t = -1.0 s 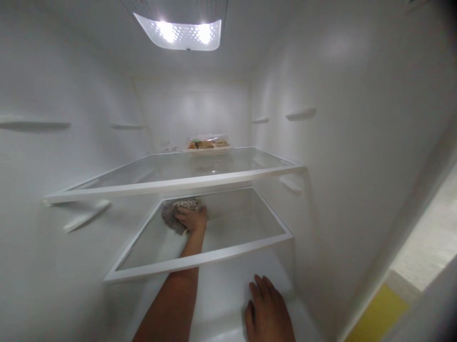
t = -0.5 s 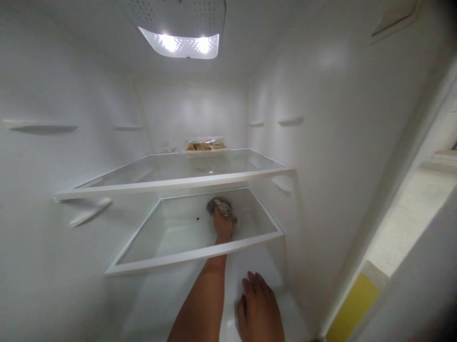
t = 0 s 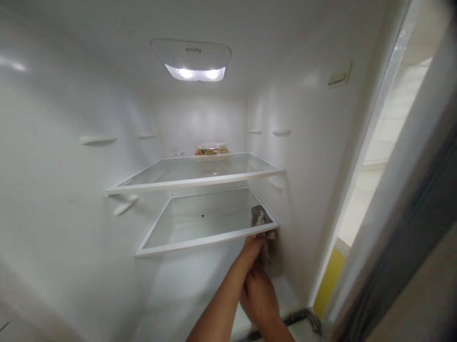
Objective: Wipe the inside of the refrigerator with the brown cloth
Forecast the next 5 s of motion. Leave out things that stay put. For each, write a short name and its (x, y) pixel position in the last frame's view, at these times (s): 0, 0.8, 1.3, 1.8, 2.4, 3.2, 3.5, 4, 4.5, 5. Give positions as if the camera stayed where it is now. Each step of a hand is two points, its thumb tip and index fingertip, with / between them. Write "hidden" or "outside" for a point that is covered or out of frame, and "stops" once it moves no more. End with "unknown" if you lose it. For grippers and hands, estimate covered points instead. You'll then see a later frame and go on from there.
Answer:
brown patterned cloth: (263, 231) (281, 259) (266, 232) (256, 214) (286, 264) (267, 237) (258, 228) (245, 260) (255, 233) (197, 235)
left hand: (268, 239)/(269, 229) (267, 282)/(265, 264) (177, 304)/(182, 290) (175, 305)/(182, 290) (173, 303)/(180, 289) (171, 302)/(181, 289) (171, 303)/(180, 290) (170, 307)/(180, 293) (151, 252)/(167, 248) (157, 250)/(169, 253)
right hand: (247, 284)/(240, 271) (268, 273)/(260, 252) unknown

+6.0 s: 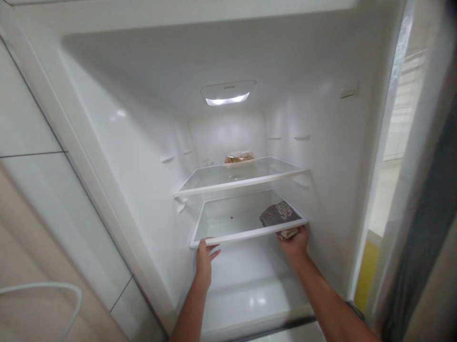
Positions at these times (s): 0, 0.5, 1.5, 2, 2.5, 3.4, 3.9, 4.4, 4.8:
brown patterned cloth: (281, 218) (277, 213) (269, 205) (258, 239) (212, 215) (293, 255) (277, 214) (262, 211) (216, 226)

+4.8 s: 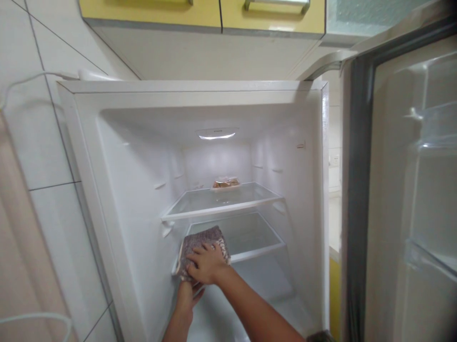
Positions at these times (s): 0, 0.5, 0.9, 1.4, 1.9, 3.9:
brown patterned cloth: (203, 251) (257, 223) (236, 222) (199, 236) (253, 221) (200, 240)
left hand: (191, 270)/(196, 268) (187, 260)/(200, 267) (188, 262)/(203, 263) stops
right hand: (184, 267)/(185, 258) (247, 228)/(250, 222) (227, 226)/(231, 220) (187, 246)/(189, 239) (245, 223)/(251, 220) (179, 259)/(187, 243)

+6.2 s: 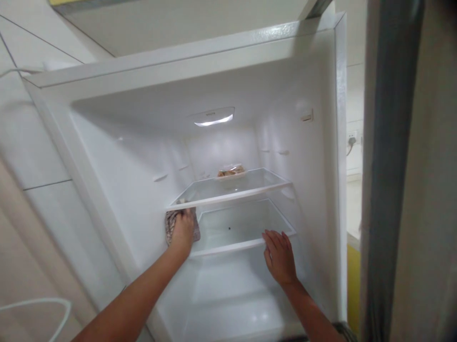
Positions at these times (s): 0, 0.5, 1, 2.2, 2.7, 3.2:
brown patterned cloth: (181, 226) (188, 218) (194, 211) (184, 212) hidden hidden

